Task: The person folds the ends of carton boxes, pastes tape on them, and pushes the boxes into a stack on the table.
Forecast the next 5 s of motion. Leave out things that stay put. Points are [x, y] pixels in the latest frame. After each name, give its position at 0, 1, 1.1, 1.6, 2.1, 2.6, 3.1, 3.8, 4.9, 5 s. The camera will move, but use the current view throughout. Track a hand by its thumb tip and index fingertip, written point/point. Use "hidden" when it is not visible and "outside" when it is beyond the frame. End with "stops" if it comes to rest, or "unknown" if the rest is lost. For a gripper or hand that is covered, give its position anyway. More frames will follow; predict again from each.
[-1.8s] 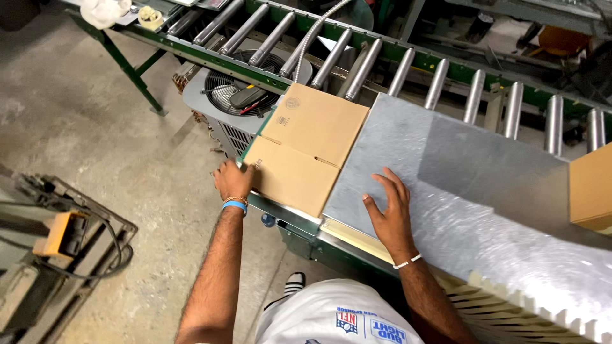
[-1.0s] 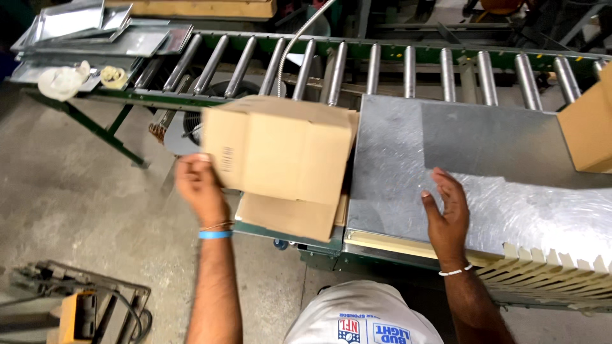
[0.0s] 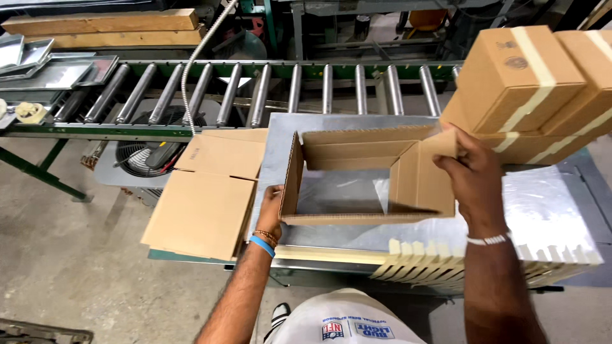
strip of cream masking tape: [387, 263] [387, 263] [387, 263] [387, 263] [387, 263] [387, 263] [389, 254] [391, 265] [373, 282] [373, 284]
left hand: [284, 188]/[284, 187] [328, 149]/[318, 113] [325, 145]/[317, 114] [318, 141]/[336, 134] [345, 181]/[345, 147] [350, 181]/[349, 146] [350, 180]/[349, 147] [351, 181]/[350, 147] [345, 181]/[348, 150] [345, 181]/[348, 150]
right hand: [437, 160]/[445, 126] [412, 171]/[397, 133] [405, 162]/[412, 120] [391, 163]/[403, 140] [390, 174]/[396, 144] [436, 216]/[437, 219] [393, 242]/[387, 234] [399, 259]/[401, 262] [366, 304]/[367, 309] [367, 298]/[369, 297]

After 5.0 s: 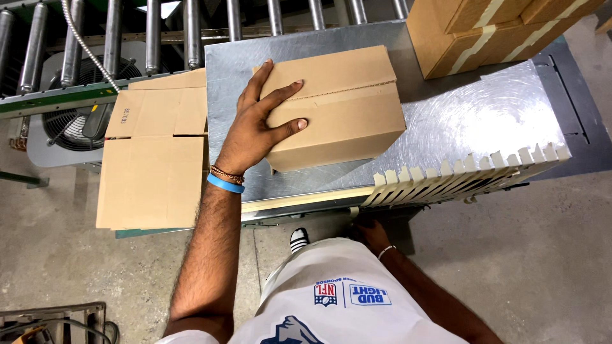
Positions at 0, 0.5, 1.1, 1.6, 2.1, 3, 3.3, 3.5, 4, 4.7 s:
strip of cream masking tape: [355, 213] [357, 219] [416, 244] [424, 209] [359, 103] [358, 112] [326, 111] [323, 100] [318, 89] [290, 86]
left hand: [303, 124]/[300, 85] [305, 125]/[300, 84] [306, 126]/[301, 83] [305, 121]/[301, 78] [311, 120]/[304, 81] [346, 109]/[354, 102] [316, 90]/[321, 81] [304, 81]/[297, 68] [289, 75]/[276, 74] [247, 97]/[244, 89]
right hand: [351, 227]/[353, 226] [352, 235]/[352, 232] [412, 255]/[420, 259] [439, 135]/[405, 84] [391, 75]/[336, 39] [389, 100]/[325, 42] [375, 122]/[312, 47] [361, 109]/[311, 56] [311, 90]/[318, 95] [318, 78]/[322, 80]

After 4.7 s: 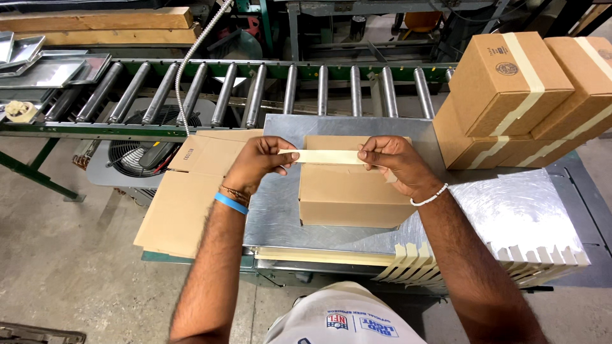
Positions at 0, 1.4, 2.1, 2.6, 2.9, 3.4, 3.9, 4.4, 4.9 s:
strip of cream masking tape: [335, 157] [338, 159] [340, 161] [346, 160] [357, 160] [354, 162] [354, 162] [351, 163] [346, 163]
left hand: [298, 159]/[297, 153] [298, 156]/[295, 158] [297, 161]/[298, 167] [324, 177]/[324, 153] [323, 179]/[322, 153] [320, 177]/[318, 154] [320, 177]/[318, 154] [320, 173]/[316, 148] [422, 205]/[400, 157]
right hand: [359, 155]/[361, 157] [356, 158]/[363, 160] [355, 159]/[363, 161] [366, 156]/[368, 156] [401, 161]/[404, 159] [402, 162]/[408, 166] [400, 164]/[408, 167] [399, 162]/[415, 173] [398, 164]/[416, 169]

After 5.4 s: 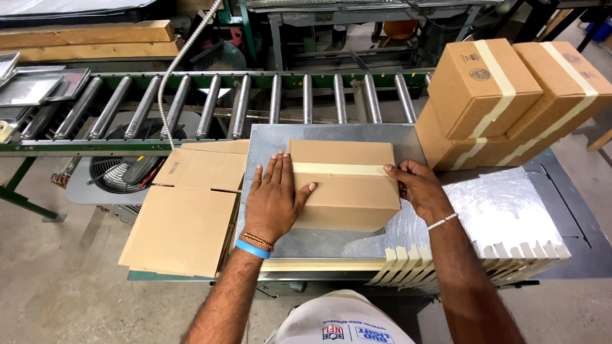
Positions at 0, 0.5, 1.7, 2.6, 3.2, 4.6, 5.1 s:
brown cardboard box with round logo: [342, 183] [341, 181] [334, 179] [332, 173] [331, 180] stops
left hand: [316, 184]/[287, 156] [311, 182]/[290, 169] [303, 201]/[276, 162] [321, 176]/[308, 178] [307, 180]/[290, 149] [308, 185]/[306, 167] [307, 183]/[305, 165]
right hand: [384, 168]/[401, 173] [392, 158]/[387, 162] [388, 198]/[392, 156] [345, 166]/[354, 135] [359, 185]/[363, 163] [389, 249]/[386, 249] [391, 264]/[394, 258]

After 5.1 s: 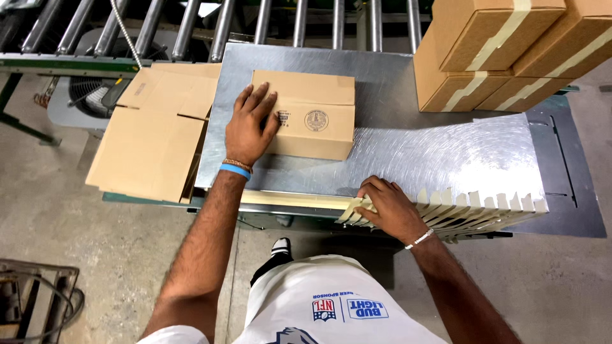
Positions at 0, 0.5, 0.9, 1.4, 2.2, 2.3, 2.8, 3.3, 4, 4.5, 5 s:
strip of cream masking tape: [351, 210] [348, 232] [298, 175] [290, 121] [283, 93] [279, 89] [285, 92] [291, 96] [293, 96] [300, 91] [300, 104]
left hand: [276, 115]/[276, 95] [274, 116]/[274, 96] [274, 117]/[275, 98] [274, 116]/[278, 96] [260, 116]/[264, 109] [252, 107]/[255, 102] [249, 102]/[248, 99] [252, 98]/[251, 95] [242, 90]/[245, 82] [269, 113]/[267, 87] [266, 112]/[267, 86]
right hand: [358, 207]/[362, 201] [364, 238]/[367, 244] [332, 160]/[333, 150] [317, 77]/[324, 77] [338, 74]/[342, 74] [330, 80]/[344, 76] [326, 92]/[354, 77] [328, 99]/[349, 80] [328, 100]/[346, 81] [354, 87]/[365, 87] [353, 109]/[357, 112]

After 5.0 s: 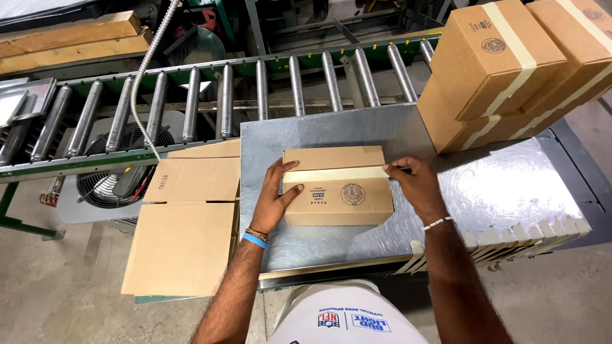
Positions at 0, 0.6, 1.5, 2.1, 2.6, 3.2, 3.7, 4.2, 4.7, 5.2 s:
brown cardboard box with round logo: [338, 184] [340, 185] [342, 186] [342, 184] [341, 185] [342, 183] [341, 179] [357, 160] [397, 130] [407, 124]
strip of cream masking tape: [336, 174] [338, 176] [342, 177] [342, 175] [339, 175] [342, 174] [342, 167] [363, 150] [402, 120] [412, 115]
left hand: [302, 186]/[298, 161] [307, 187]/[303, 162] [326, 194]/[304, 167] [316, 192]/[292, 165] [316, 192]/[293, 164] [315, 189]/[295, 160] [316, 189]/[288, 172] [365, 176]/[323, 162] [387, 142]/[359, 129] [400, 135]/[369, 124]
right hand: [384, 167]/[387, 168] [384, 173]/[388, 174] [385, 172]/[391, 174] [392, 177]/[393, 179] [388, 165]/[383, 172] [391, 169]/[388, 173] [416, 168]/[415, 153] [384, 193]/[398, 164] [415, 169]/[444, 142] [433, 172]/[456, 151]

